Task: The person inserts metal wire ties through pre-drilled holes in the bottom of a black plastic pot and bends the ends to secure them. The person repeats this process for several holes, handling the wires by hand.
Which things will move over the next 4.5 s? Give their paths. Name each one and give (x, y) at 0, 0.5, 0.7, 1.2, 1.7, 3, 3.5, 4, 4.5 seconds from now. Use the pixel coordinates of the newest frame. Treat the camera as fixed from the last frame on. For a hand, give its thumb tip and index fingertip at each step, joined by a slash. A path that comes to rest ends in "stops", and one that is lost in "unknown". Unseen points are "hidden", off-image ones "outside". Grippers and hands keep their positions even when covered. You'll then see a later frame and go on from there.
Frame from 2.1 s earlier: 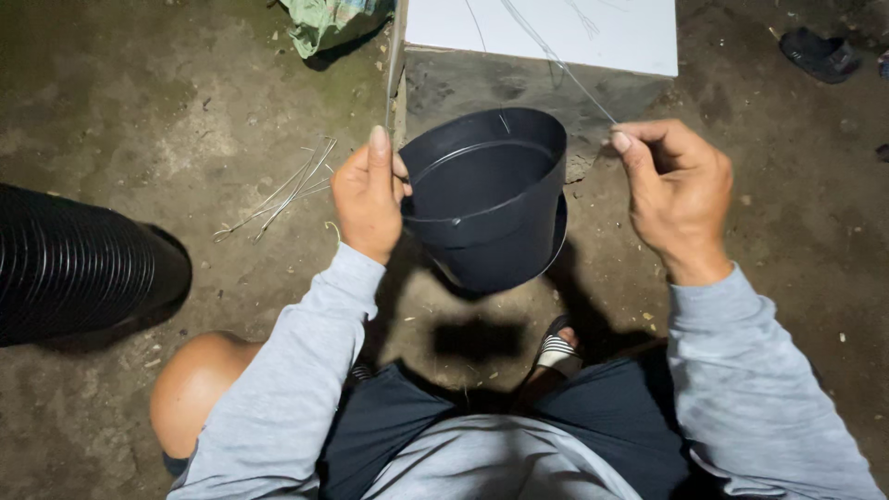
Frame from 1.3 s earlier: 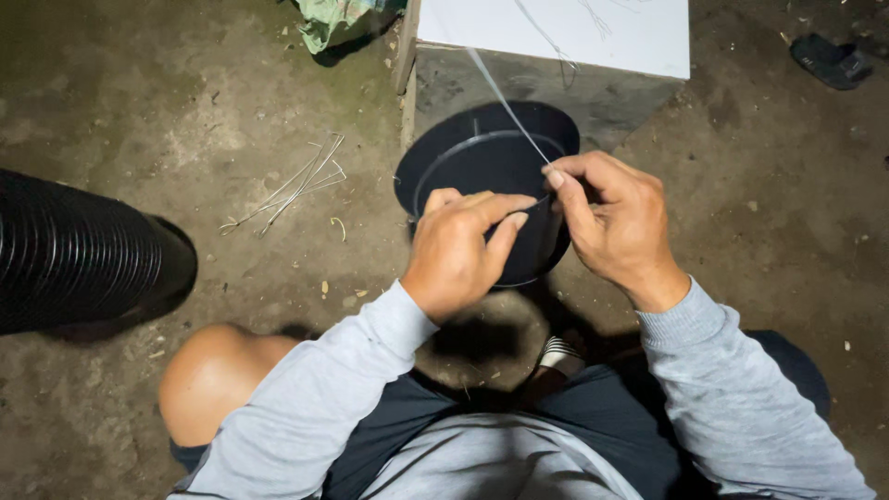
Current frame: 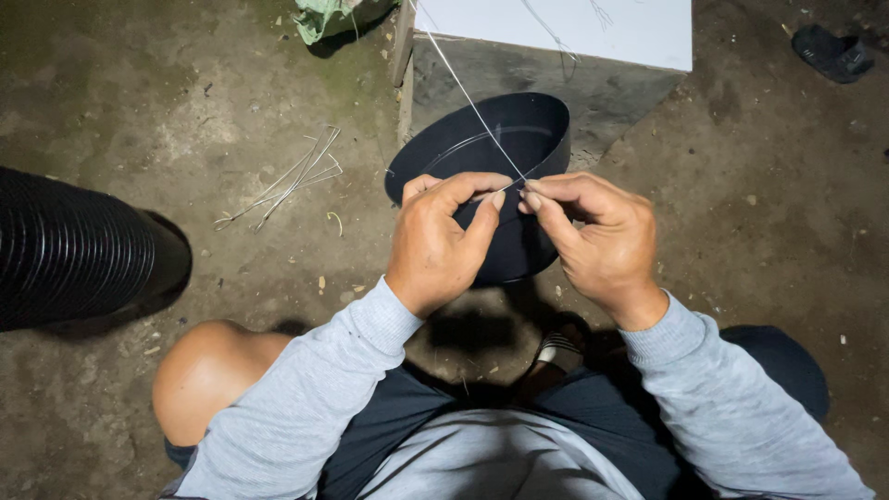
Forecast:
black plastic pot: (481, 181) (488, 183) (488, 176) (488, 177) (489, 181) (496, 176) (499, 174) (499, 180) (500, 186)
thin metal wire hanger: (469, 97) (495, 104) (501, 105) (475, 114) (503, 105) (481, 101) (484, 102) (476, 100) (417, 112)
left hand: (499, 201)/(506, 187) (508, 217)/(520, 195) (511, 226)/(518, 206) (520, 233)/(518, 227) (524, 225)/(507, 212) (517, 200)/(519, 201) (528, 213)/(525, 205) (525, 216)/(524, 212) (301, 79)/(302, 31)
right hand: (537, 194)/(534, 184) (528, 218)/(537, 196) (528, 222)/(538, 215) (534, 232)/(540, 223) (534, 237)/(544, 215) (531, 231)/(535, 220) (518, 216)/(542, 210) (525, 248)/(527, 231) (523, 257)/(532, 242)

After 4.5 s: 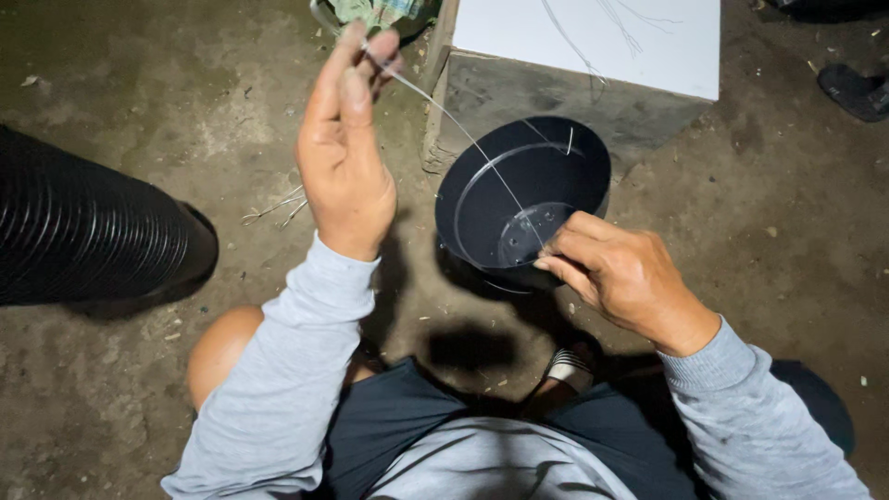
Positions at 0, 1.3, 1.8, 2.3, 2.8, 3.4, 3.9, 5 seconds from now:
black plastic pot: (522, 200) (539, 157) (94, 62) (53, 137) (39, 200) stops
thin metal wire hanger: (456, 122) (513, 73) hidden hidden hidden hidden hidden hidden
thin metal wire hanger: (282, 207) (282, 207) (282, 207) (282, 207) (282, 207) (282, 207) (332, 153) (300, 37)
left hand: (355, 85)/(359, 42) (167, 52)/(185, 3) (411, 207)/(419, 170) (334, 181)/(332, 150) (335, 146)/(330, 122) (335, 216)/(321, 191) (351, 218)/(348, 202) (324, 117)/(320, 120)
right hand: (544, 267)/(553, 253) (565, 252)/(561, 220) (14, 220)/outside (10, 238)/(49, 212) (181, 182)/(166, 131) (572, 247)/(564, 196) (554, 264)/(544, 228) (553, 253)/(550, 221)

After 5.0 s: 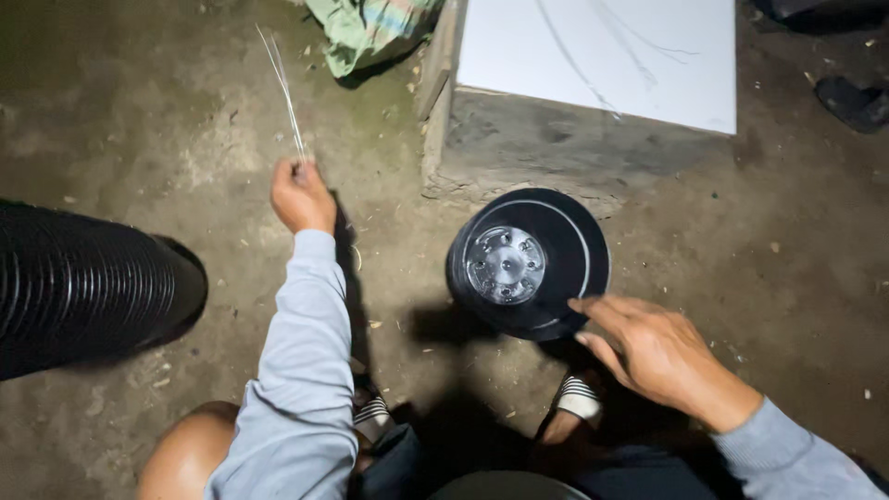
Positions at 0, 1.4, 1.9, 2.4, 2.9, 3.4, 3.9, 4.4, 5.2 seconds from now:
thin metal wire hanger: (289, 108) hidden hidden hidden hidden outside outside outside (671, 413)
thin metal wire hanger: hidden (557, 28) (552, 45) (592, 61) (592, 61) (592, 61) (592, 61) hidden hidden
left hand: (311, 159)/(306, 161) (400, 150)/(416, 144) (428, 156)/(438, 142) (508, 207)/(516, 217) (580, 280)/(583, 268) (572, 288)/(571, 287) (556, 282)/(561, 277) (569, 280)/(573, 261) (388, 114)/(416, 118)
right hand: (583, 340)/(577, 302) (606, 67)/(605, 65) (615, 70)/(626, 47) (557, 288)/(551, 274) (596, 245)/(583, 213) (591, 260)/(575, 230) (596, 254)/(575, 226) (591, 263)/(580, 231) (534, 431)/(511, 413)

